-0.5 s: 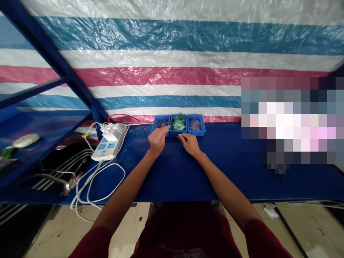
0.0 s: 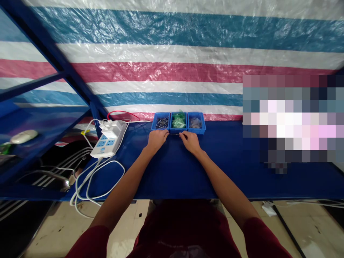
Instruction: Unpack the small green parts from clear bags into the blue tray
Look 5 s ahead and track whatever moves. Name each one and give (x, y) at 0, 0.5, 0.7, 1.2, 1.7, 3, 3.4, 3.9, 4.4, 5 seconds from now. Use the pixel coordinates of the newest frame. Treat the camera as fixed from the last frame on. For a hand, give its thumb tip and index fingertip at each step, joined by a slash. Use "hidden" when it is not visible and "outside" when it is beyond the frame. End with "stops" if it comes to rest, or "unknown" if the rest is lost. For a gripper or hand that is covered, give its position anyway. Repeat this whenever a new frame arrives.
left hand: (168, 133)/(167, 134) (167, 136)/(167, 136) (169, 136)/(170, 136) (177, 136)/(177, 137) (176, 134)/(175, 133) (174, 131)/(174, 130) (173, 131)/(175, 130) (175, 132)/(175, 130) (161, 124)/(162, 126) (171, 133)/(172, 133)
right hand: (180, 133)/(179, 139) (179, 134)/(180, 139) (180, 133)/(180, 138) (180, 133)/(179, 137) (180, 133)/(178, 135) (182, 131)/(179, 134) (182, 131)/(179, 131) (179, 134)/(176, 135) stops

